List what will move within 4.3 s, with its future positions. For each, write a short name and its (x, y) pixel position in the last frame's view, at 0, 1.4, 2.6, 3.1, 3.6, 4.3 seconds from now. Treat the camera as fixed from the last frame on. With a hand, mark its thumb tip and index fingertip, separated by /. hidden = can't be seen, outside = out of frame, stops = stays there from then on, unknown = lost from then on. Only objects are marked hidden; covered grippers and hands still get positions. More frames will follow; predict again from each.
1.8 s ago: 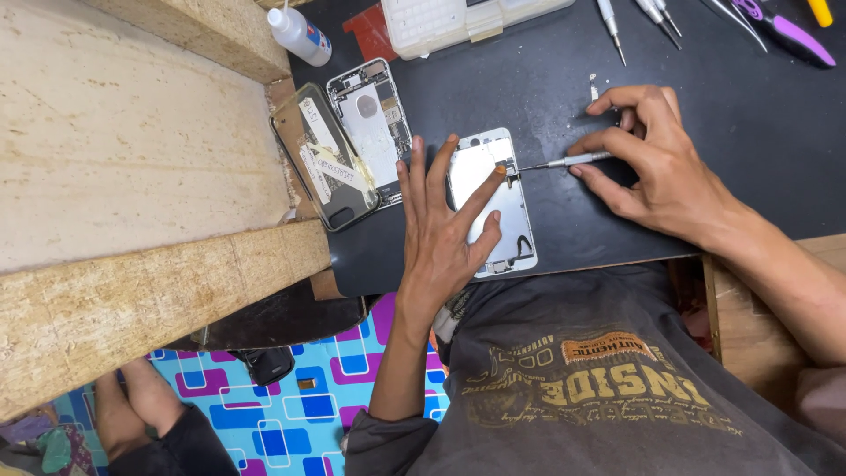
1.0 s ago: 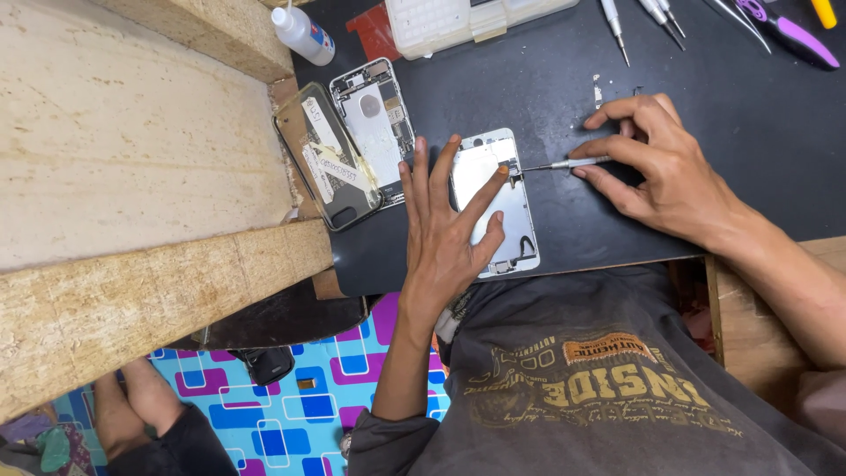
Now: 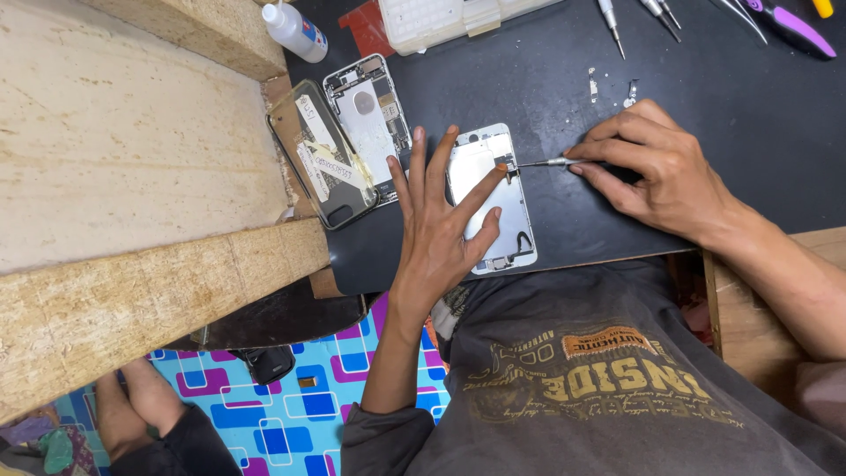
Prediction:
silver precision screwdriver with blue cap: (582, 160) (598, 124) (603, 143) (593, 177) (594, 193) (594, 226)
left hand: (494, 203)/(506, 168) (519, 142)/(523, 106) (499, 143)/(513, 113) (508, 216)/(512, 213) (490, 201)/(516, 181) (497, 244)/(526, 231)
right hand: (572, 166)/(569, 154) (589, 126)/(592, 117) (599, 147)/(598, 134) (591, 183)/(586, 170) (591, 197)/(586, 186) (588, 230)/(588, 220)

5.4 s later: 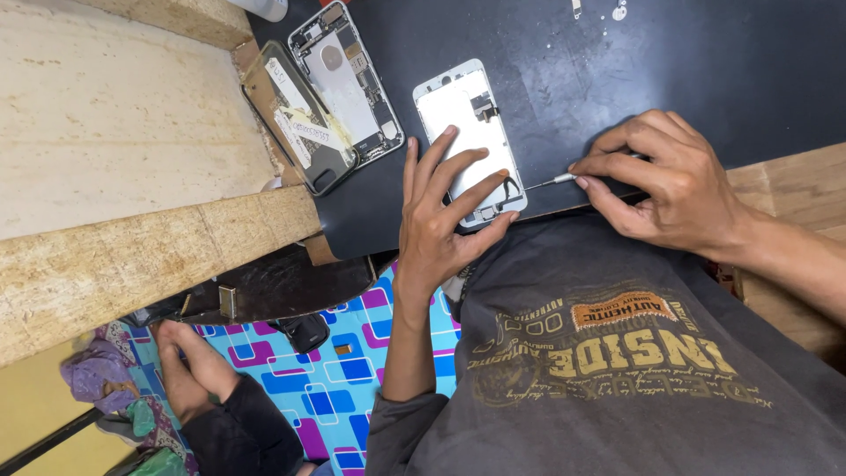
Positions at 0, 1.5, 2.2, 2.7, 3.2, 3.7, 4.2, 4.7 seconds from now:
silver precision screwdriver with blue cap: (586, 173) (589, 171) (589, 169) (589, 167) (588, 169) (586, 171) (601, 93) (570, 54)
left hand: (517, 208)/(507, 176) (518, 211)/(508, 179) (518, 212)/(508, 178) (517, 210)/(508, 178) (517, 212)/(507, 179) (515, 213)/(505, 180) (510, 205)/(490, 162) (517, 108)/(489, 54)
right hand: (577, 172)/(576, 168) (572, 178)/(574, 166) (580, 170)/(577, 165) (584, 171)/(574, 161) (582, 172)/(577, 171) (578, 175)/(580, 170) (596, 103)/(589, 87) (565, 58)/(554, 43)

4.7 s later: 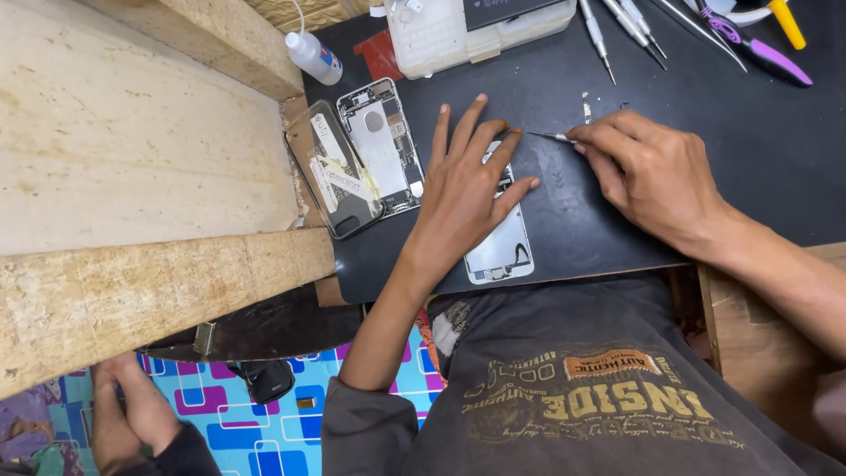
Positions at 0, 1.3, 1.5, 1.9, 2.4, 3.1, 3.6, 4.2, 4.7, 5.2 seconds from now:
silver precision screwdriver with blue cap: (584, 143) (614, 139) (578, 155) (510, 160) (502, 144) (504, 133) (500, 139) (568, 73) (730, 72) (570, 137)
left hand: (538, 179)/(518, 133) (485, 153)/(489, 134) (480, 191)/(472, 165) (482, 230)/(458, 198) (480, 226)/(449, 196) (477, 229)/(458, 202) (481, 231)/(451, 199) (529, 228)/(441, 173) (525, 218)/(455, 178) (507, 261)/(466, 197)
right hand: (580, 145)/(572, 133) (617, 137)/(602, 130) (559, 169)/(548, 143) (509, 164)/(497, 151) (493, 154)/(495, 149) (500, 143)/(498, 133) (491, 150)/(491, 142) (550, 80)/(551, 82) (711, 78)/(713, 74) (565, 142)/(546, 134)

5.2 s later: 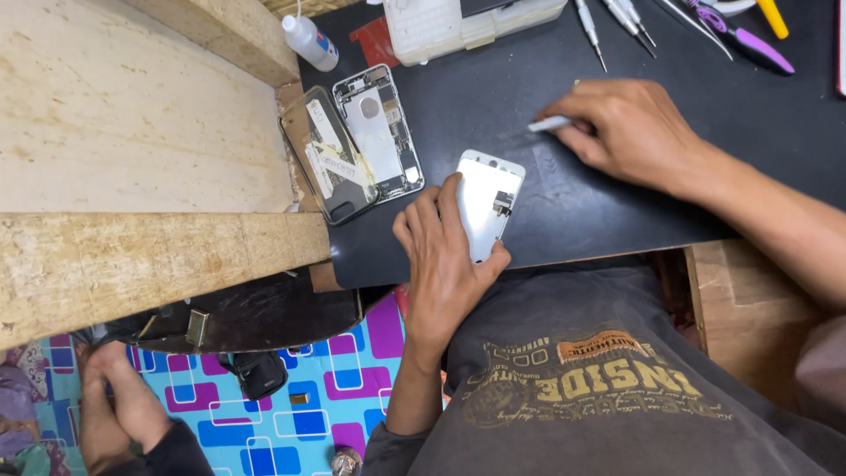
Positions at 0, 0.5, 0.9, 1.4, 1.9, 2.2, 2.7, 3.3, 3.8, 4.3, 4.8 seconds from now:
white phone screen assembly with metal backplate: (481, 216) (481, 214) (482, 214) (482, 215) (482, 215) (482, 214) (500, 218) (499, 199) (495, 203) (491, 178) (491, 177)
silver precision screwdriver with blue cap: (562, 120) (526, 120) (554, 121) (540, 107) (550, 108) (561, 105) (712, 54) (671, 10) (660, 35) stops
left hand: (500, 244)/(460, 180) (496, 245)/(461, 184) (496, 245)/(462, 186) (497, 246)/(462, 187) (497, 246)/(462, 187) (497, 245)/(463, 188) (500, 251)/(497, 196) (455, 224)/(496, 182) (466, 231)/(441, 206) (471, 214)/(448, 171) (527, 237)/(445, 167)
right hand: (557, 127)/(538, 120) (529, 121)/(519, 112) (561, 129)/(540, 120) (543, 115)/(529, 103) (556, 127)/(550, 108) (567, 118)/(557, 107) (711, 60)/(711, 51) (669, 35)/outside (561, 241)/(557, 198) (590, 159)/(600, 143) (601, 4)/outside

